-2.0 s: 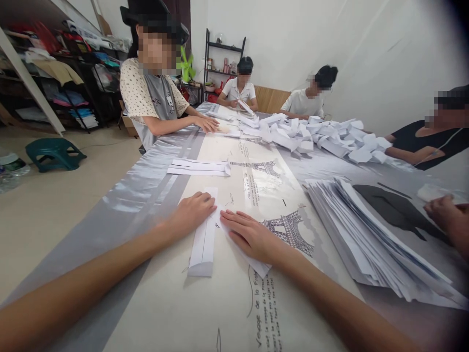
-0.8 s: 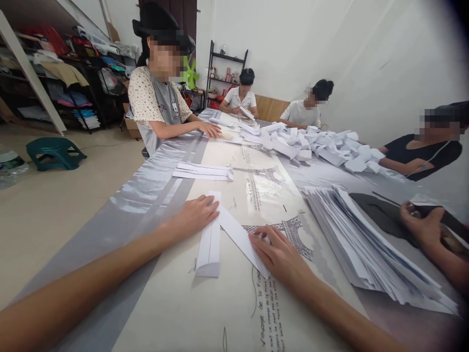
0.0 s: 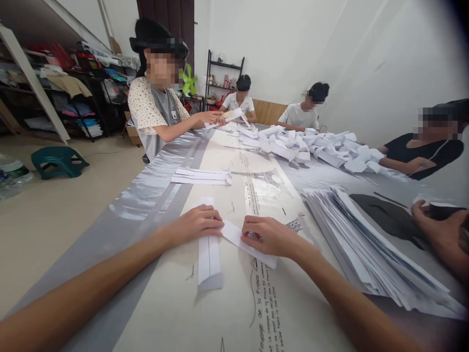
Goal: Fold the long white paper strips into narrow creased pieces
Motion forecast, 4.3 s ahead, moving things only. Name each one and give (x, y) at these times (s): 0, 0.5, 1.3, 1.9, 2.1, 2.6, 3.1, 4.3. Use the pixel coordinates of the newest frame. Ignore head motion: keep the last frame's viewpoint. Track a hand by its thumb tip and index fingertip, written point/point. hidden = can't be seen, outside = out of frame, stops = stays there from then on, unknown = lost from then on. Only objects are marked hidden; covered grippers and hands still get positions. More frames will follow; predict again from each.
long white paper strip: (232, 233) (229, 230) (229, 233) (228, 229) (228, 223) (224, 219) (213, 222) (214, 222)
left hand: (221, 233)/(224, 230) (220, 227)/(222, 228) (218, 223)/(221, 224) (216, 219)/(222, 222) (213, 212)/(218, 215) (214, 211)/(216, 214) (217, 216)/(228, 215) (219, 216)/(230, 215)
right hand: (243, 240)/(248, 243) (248, 230)/(246, 239) (253, 233)/(254, 236) (254, 229)/(253, 234) (260, 219)/(259, 224) (263, 215)/(260, 213) (253, 222)/(249, 216) (253, 218)/(250, 219)

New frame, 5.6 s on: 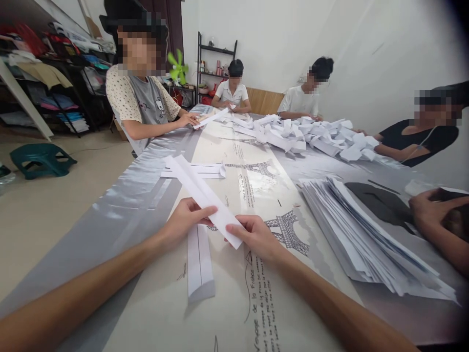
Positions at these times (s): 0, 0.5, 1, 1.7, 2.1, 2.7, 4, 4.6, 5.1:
long white paper strip: (204, 198) (207, 197) (206, 193) (221, 193) (221, 192) (222, 193) (220, 214) stops
left hand: (218, 206)/(218, 207) (204, 194)/(194, 205) (186, 191)/(187, 189) (181, 195)/(186, 190) (190, 201)/(194, 188) (188, 193)/(186, 193) (198, 223)/(210, 224) (203, 223)/(214, 221) (209, 217)/(213, 218)
right hand: (227, 226)/(227, 236) (239, 217)/(247, 228) (253, 206)/(252, 204) (262, 204)/(260, 198) (264, 200)/(263, 199) (264, 199)/(267, 209) (231, 235)/(222, 213) (250, 227)/(239, 212) (238, 226)/(232, 218)

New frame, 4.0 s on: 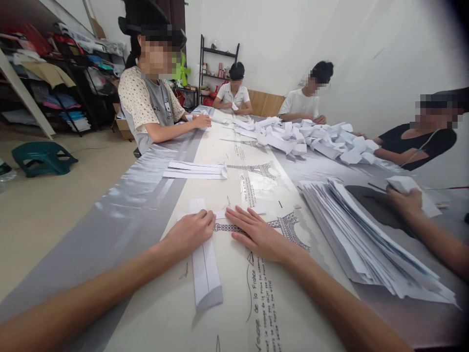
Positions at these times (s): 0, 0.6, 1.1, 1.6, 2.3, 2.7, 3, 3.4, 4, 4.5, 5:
long white paper strip: (222, 214) (227, 213) (226, 214) (226, 221) (227, 211) (228, 209) (228, 209) (227, 213) (237, 183) (248, 217) (256, 214)
long white paper strip with folded end: (204, 251) (204, 251) (204, 251) (204, 251) (204, 251) (204, 251) (204, 251) (204, 251) (204, 251) (202, 259) (202, 239)
left hand: (200, 223)/(211, 224) (204, 223)/(216, 221) (211, 217)/(215, 218) (215, 217)/(213, 224) (201, 200)/(198, 205) (197, 201)/(193, 204) (196, 199)/(192, 204) (202, 214)/(206, 209) (216, 209)/(209, 208) (203, 225)/(212, 224) (210, 218)/(211, 215)
right hand: (233, 235)/(223, 213) (252, 228)/(241, 213) (239, 227)/(233, 219) (236, 220)/(236, 225) (255, 212)/(263, 223) (262, 207)/(274, 217) (263, 207)/(273, 217) (261, 206)/(269, 219) (264, 197)/(252, 193) (244, 219)/(247, 194) (253, 215)/(251, 199)

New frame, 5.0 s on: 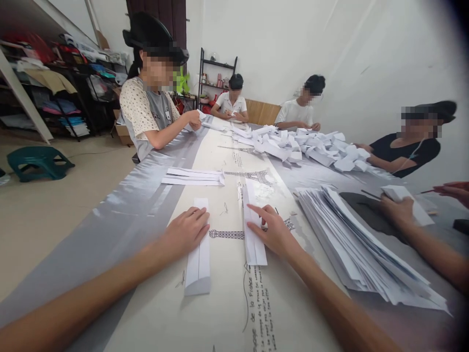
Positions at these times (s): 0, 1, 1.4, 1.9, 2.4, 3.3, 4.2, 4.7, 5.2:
long white paper strip: (254, 221) (253, 218) (251, 224) (237, 228) (229, 237) (227, 241) (229, 243) (228, 242) (222, 223)
long white paper strip with folded end: (199, 245) (200, 241) (201, 241) (209, 230) (210, 232) (209, 236) (205, 227) stops
left hand: (208, 225)/(209, 222) (210, 225)/(211, 219) (211, 228)/(212, 216) (218, 213)/(219, 214) (221, 212)/(227, 209) (221, 216)/(227, 211) (222, 217)/(228, 203) (223, 219)/(227, 205) (212, 210)/(214, 203)
right hand: (251, 222)/(248, 206) (254, 221)/(242, 214) (244, 229)/(239, 214) (227, 235)/(223, 218) (225, 238)/(218, 220) (230, 218)/(224, 208) (227, 220)/(222, 202) (226, 222)/(222, 206) (220, 272)/(220, 256)

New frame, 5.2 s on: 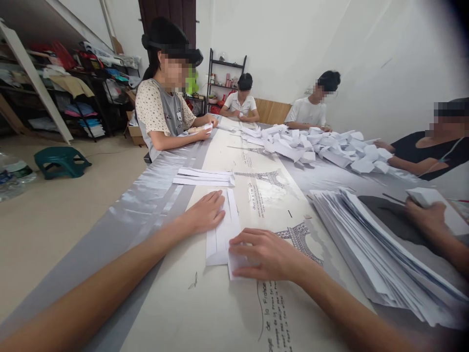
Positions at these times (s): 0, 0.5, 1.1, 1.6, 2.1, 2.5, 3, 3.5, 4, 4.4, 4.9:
long white paper strip: (234, 225) (234, 226) (234, 224) (232, 221) (233, 222) (233, 223) (233, 224) (234, 213) stops
left hand: (223, 211)/(224, 204) (223, 211)/(225, 205) (224, 211)/(226, 204) (223, 212)/(226, 204) (224, 211)/(226, 204) (224, 212)/(226, 205) (225, 210)/(226, 207) (248, 252)/(253, 231) (247, 247)/(254, 233) stops
right hand: (234, 276)/(232, 259) (231, 283)/(236, 274) (233, 258)/(235, 266) (230, 257)/(226, 253) (244, 260)/(230, 266) (246, 280)/(227, 271) (236, 288)/(225, 269) (237, 284)/(227, 270) (238, 269)/(237, 276) (247, 265)/(269, 273) (245, 265)/(254, 276)

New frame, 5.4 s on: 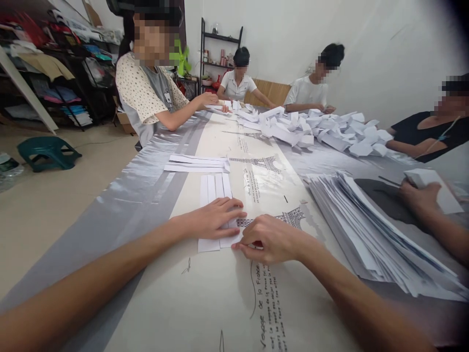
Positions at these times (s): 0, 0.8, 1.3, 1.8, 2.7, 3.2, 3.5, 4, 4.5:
long white paper strip: (228, 201) (228, 205) (226, 199) (227, 202) (225, 188) (222, 190) (223, 189) (213, 183) (217, 194)
left hand: (240, 233)/(248, 220) (235, 252)/(250, 216) (235, 253)/(249, 207) (235, 249)/(238, 228) (236, 215)/(230, 219) (212, 185)/(229, 189) (205, 184)/(228, 185) (194, 178)/(201, 179) (216, 197)/(220, 195)
right hand: (242, 248)/(266, 254) (250, 245)/(271, 247) (237, 249)/(235, 249) (236, 239)/(241, 249) (245, 216)/(235, 217) (252, 215)/(237, 203) (253, 205)/(247, 203) (252, 195)/(251, 183) (239, 216)/(230, 201)

